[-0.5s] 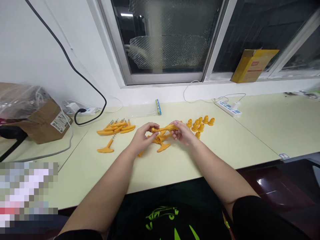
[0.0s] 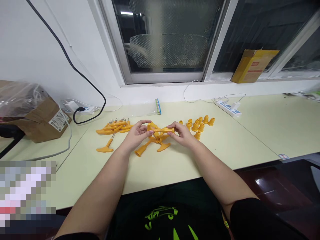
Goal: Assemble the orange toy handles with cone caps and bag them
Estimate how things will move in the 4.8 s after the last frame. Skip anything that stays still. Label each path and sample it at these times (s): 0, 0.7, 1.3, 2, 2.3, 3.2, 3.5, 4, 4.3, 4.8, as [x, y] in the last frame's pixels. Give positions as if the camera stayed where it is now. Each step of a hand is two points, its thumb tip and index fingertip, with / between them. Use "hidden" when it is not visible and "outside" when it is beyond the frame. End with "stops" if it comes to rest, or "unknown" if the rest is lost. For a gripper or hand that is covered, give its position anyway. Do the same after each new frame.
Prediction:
orange T-handle corkscrew: [155, 131] [145, 127] [125, 134] [117, 149] [116, 148] [114, 150] stops
orange cone cap: [170, 130] [174, 127] [181, 128] [183, 131] [184, 132] hidden hidden hidden hidden hidden
orange T-handle corkscrew: hidden hidden [172, 134] [172, 134] [167, 136] [155, 131] [151, 132] [154, 130] [141, 123] [128, 133]
orange cone cap: hidden hidden [163, 138] [163, 138] [161, 138] [168, 131] [167, 132] [170, 131] [172, 130] [175, 133]
left hand: [154, 132]/[151, 122] [143, 124]/[144, 124] [125, 137]/[127, 134] [119, 152]/[119, 150] [125, 147]/[125, 143] [158, 134]/[156, 127] [153, 128]/[151, 125] [153, 131]/[150, 135] [143, 122]/[142, 126] [132, 135]/[134, 133]
right hand: [169, 133]/[168, 130] [173, 130]/[175, 127] [179, 133]/[180, 128] [173, 134]/[170, 130] [169, 139]/[161, 137] [168, 127]/[169, 129] [166, 135]/[166, 133] [171, 134]/[170, 132] [171, 132]/[173, 130] [177, 130]/[176, 130]

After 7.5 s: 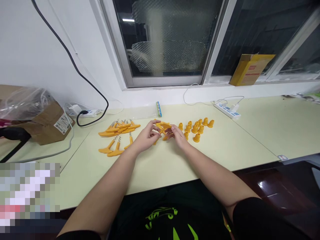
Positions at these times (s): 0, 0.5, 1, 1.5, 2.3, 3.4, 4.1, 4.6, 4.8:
orange T-handle corkscrew: [157, 128] [153, 129] [148, 130] [127, 133] [124, 144] stops
orange cone cap: [167, 126] [167, 136] [167, 133] [177, 131] [179, 131] [187, 136] stops
orange T-handle corkscrew: [166, 138] [166, 138] [166, 138] [166, 138] [166, 138] [159, 147] [152, 131] [152, 131] [153, 128]
orange cone cap: [157, 136] [157, 136] [157, 136] [157, 136] [157, 136] [165, 139] [164, 138] [170, 131] [170, 132]
left hand: [161, 135]/[161, 123] [157, 132]/[155, 127] [152, 126]/[150, 129] [134, 132]/[131, 131] [130, 144]/[128, 143] [159, 152]/[165, 148] [150, 128]/[151, 125] [149, 129]/[150, 134] [152, 130]/[152, 135]
right hand: [171, 127]/[166, 128] [165, 132]/[165, 134] [169, 137]/[168, 138] [175, 133]/[175, 130] [177, 133]/[177, 132] [167, 142]/[161, 138] [162, 135]/[164, 138] [168, 134]/[167, 130] [167, 134]/[167, 130]

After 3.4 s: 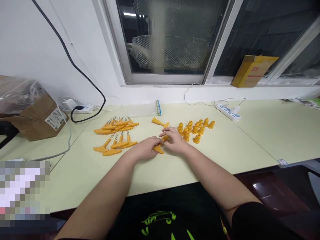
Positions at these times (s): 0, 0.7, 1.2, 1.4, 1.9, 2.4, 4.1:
orange T-handle corkscrew: [158, 148] [151, 131] [151, 130] [153, 127] [152, 131] [136, 119] hidden
orange cone cap: [165, 139] [163, 138] [170, 131] [170, 132] [169, 131] [170, 133] [177, 132]
left hand: [158, 152]/[164, 148] [149, 127]/[150, 124] [148, 128]/[149, 133] [151, 129]/[150, 135] [154, 135]/[154, 126] [139, 120]/[139, 125] unknown
right hand: [166, 142]/[160, 138] [162, 134]/[163, 137] [168, 134]/[167, 130] [167, 134]/[167, 130] [166, 134]/[167, 131] [168, 135]/[171, 131] [159, 140]/[158, 133]

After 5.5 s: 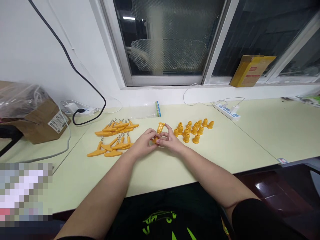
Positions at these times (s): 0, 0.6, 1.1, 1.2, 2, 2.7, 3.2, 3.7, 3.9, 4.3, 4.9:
orange T-handle corkscrew: [155, 139] [150, 133] [148, 136] [150, 132] [150, 134] [148, 134] [140, 127] [139, 131] [141, 136] [144, 141] [142, 139]
orange cone cap: [161, 128] [164, 133] [163, 136] [165, 133] [165, 132] [164, 134] [167, 131] [169, 130] [168, 132] [170, 134] [176, 132]
left hand: [158, 144]/[160, 139] [151, 134]/[148, 124] [148, 132]/[149, 129] [149, 134]/[151, 129] [148, 132]/[150, 131] [149, 130]/[149, 127] [141, 126]/[139, 129] [141, 133]/[143, 129] [143, 138]/[145, 136] [146, 144]/[145, 141] [144, 143]/[144, 140]
right hand: [157, 140]/[165, 124] [162, 134]/[164, 132] [162, 138]/[163, 135] [164, 134]/[165, 133] [167, 137]/[168, 137] [166, 138]/[167, 139] [168, 135]/[169, 135] [168, 133]/[170, 130] [167, 133]/[169, 130] [169, 135]/[168, 129] [177, 135]/[174, 131]

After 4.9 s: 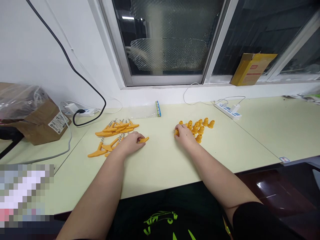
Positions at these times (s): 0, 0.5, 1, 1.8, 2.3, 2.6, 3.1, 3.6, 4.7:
orange cone cap: hidden hidden hidden [179, 118] [176, 127] stops
orange cone cap: [177, 132] [174, 127] [175, 131] [177, 135] [177, 135] [177, 135] [177, 135] [171, 135] [167, 131]
orange T-handle corkscrew: hidden hidden hidden hidden hidden hidden [126, 125] [125, 126] [148, 132]
left hand: [145, 143]/[144, 140] [127, 130]/[128, 127] [131, 132]/[132, 127] [131, 131]/[133, 128] [131, 132]/[132, 125] [131, 132]/[131, 126] [127, 132]/[129, 125] [124, 129]/[127, 126] [152, 128]/[150, 128]
right hand: [178, 135]/[175, 130] [176, 130]/[175, 126] [175, 134]/[173, 129] [177, 120]/[176, 113] [179, 127]/[175, 126] [177, 125]/[175, 122] [177, 134]/[176, 131] [171, 140]/[170, 135] [166, 134]/[166, 130]

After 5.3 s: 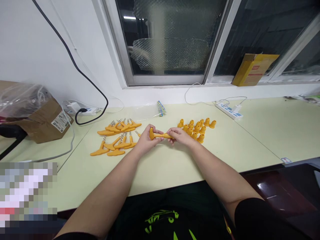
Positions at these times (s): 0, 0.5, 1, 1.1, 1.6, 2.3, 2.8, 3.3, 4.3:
orange cone cap: [179, 128] [179, 128] [179, 128] [179, 128] [179, 128] [179, 128] [179, 128] [179, 128] [172, 128]
orange T-handle corkscrew: [144, 140] [144, 140] [144, 140] [144, 140] [144, 140] [144, 140] [144, 140] [146, 138] [143, 128]
orange T-handle corkscrew: [153, 134] [149, 132] [150, 132] [150, 132] [149, 132] [152, 133] [156, 130] [160, 127] [160, 125]
left hand: [164, 139]/[154, 133] [160, 134]/[150, 131] [160, 135]/[152, 132] [160, 134]/[152, 131] [159, 134]/[153, 130] [161, 137]/[156, 133] [150, 132]/[146, 128] [149, 141]/[147, 136] [148, 125]/[144, 123]
right hand: [166, 133]/[167, 137] [165, 135]/[166, 133] [167, 134]/[166, 130] [166, 138]/[166, 131] [165, 137]/[165, 132] [165, 141]/[164, 137] [166, 141]/[160, 135] [162, 141]/[157, 135] [171, 130]/[170, 128]

